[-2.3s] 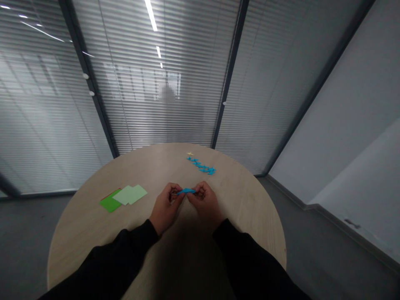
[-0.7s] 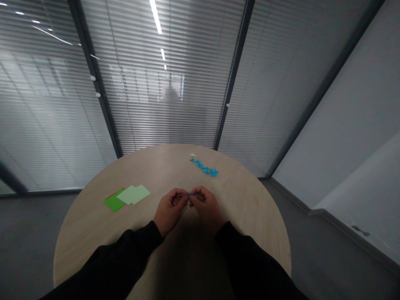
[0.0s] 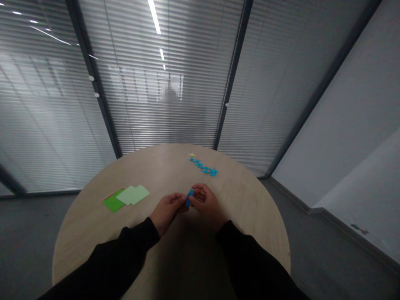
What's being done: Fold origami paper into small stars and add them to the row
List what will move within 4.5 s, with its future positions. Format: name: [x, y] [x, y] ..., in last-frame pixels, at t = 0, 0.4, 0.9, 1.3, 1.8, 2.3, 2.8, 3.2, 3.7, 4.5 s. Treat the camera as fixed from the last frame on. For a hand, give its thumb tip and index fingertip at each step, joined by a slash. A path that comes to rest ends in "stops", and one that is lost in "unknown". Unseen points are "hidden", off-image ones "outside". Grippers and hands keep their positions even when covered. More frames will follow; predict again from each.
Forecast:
right hand: [189, 197]/[192, 189] [188, 197]/[190, 197] [188, 198]/[190, 200] [187, 197]/[187, 198] [185, 198]/[185, 201] [185, 198]/[187, 196] [189, 194]/[189, 201] [189, 196]/[189, 198] [189, 198]/[190, 194] [190, 198]/[191, 198]

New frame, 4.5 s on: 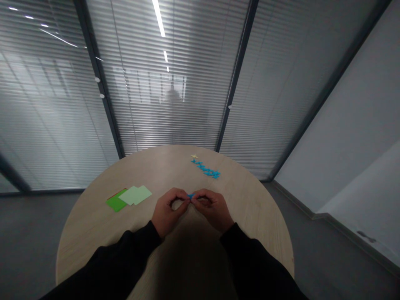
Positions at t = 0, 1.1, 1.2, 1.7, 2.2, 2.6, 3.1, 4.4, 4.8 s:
right hand: [192, 200]/[193, 201] [191, 198]/[195, 191] [191, 198]/[195, 192] [191, 200]/[193, 192] [191, 200]/[192, 198] [192, 200]/[193, 199] [193, 198]/[195, 199] [189, 197]/[190, 195] [189, 198]/[187, 194]

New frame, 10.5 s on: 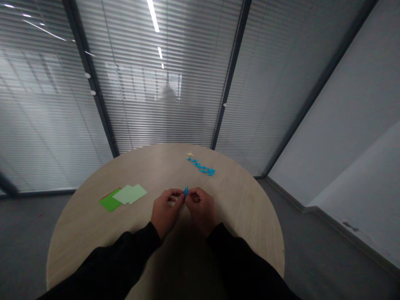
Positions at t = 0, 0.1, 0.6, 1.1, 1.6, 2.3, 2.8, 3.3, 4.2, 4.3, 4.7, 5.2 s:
left hand: [183, 195]/[183, 194] [183, 195]/[182, 195] [185, 196]/[183, 192] [182, 195]/[182, 194] [184, 197]/[185, 197] [184, 196]/[185, 196] [185, 197]/[185, 201] [186, 196]/[185, 202] [187, 201]/[186, 208] [186, 201]/[185, 207] [188, 198]/[188, 201] [182, 192]/[182, 197]
right hand: [186, 195]/[186, 197] [186, 195]/[185, 196] [187, 196]/[187, 198] [186, 196]/[185, 197] [186, 198]/[185, 199] [187, 194]/[185, 196] [186, 195]/[185, 197] [186, 194]/[185, 200] [186, 193]/[185, 199] [186, 193]/[185, 200] [186, 194]/[184, 193] [177, 206]/[179, 196]

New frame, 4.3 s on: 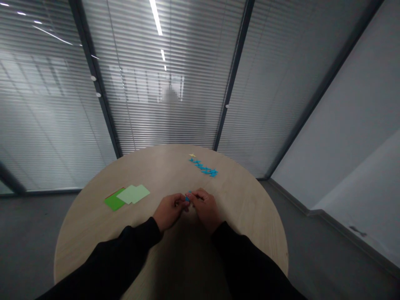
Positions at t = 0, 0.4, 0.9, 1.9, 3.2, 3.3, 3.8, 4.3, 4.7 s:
left hand: [189, 202]/[187, 208] [190, 199]/[190, 202] [184, 192]/[185, 198] [183, 192]/[182, 196] [185, 193]/[183, 199] stops
right hand: [188, 194]/[188, 200] [188, 195]/[187, 193] [180, 207]/[181, 196] [183, 206]/[182, 196] [183, 205]/[183, 200] [184, 204]/[183, 201] [185, 201]/[183, 202] stops

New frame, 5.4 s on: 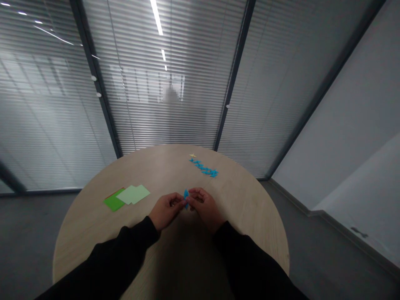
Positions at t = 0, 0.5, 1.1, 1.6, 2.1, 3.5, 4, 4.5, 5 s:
left hand: [188, 201]/[185, 205] [189, 202]/[189, 199] [186, 199]/[184, 195] [188, 199]/[188, 195] [185, 199]/[182, 196] [187, 197]/[183, 195] [188, 197]/[186, 197] [188, 198]/[187, 198] [185, 198]/[184, 193]

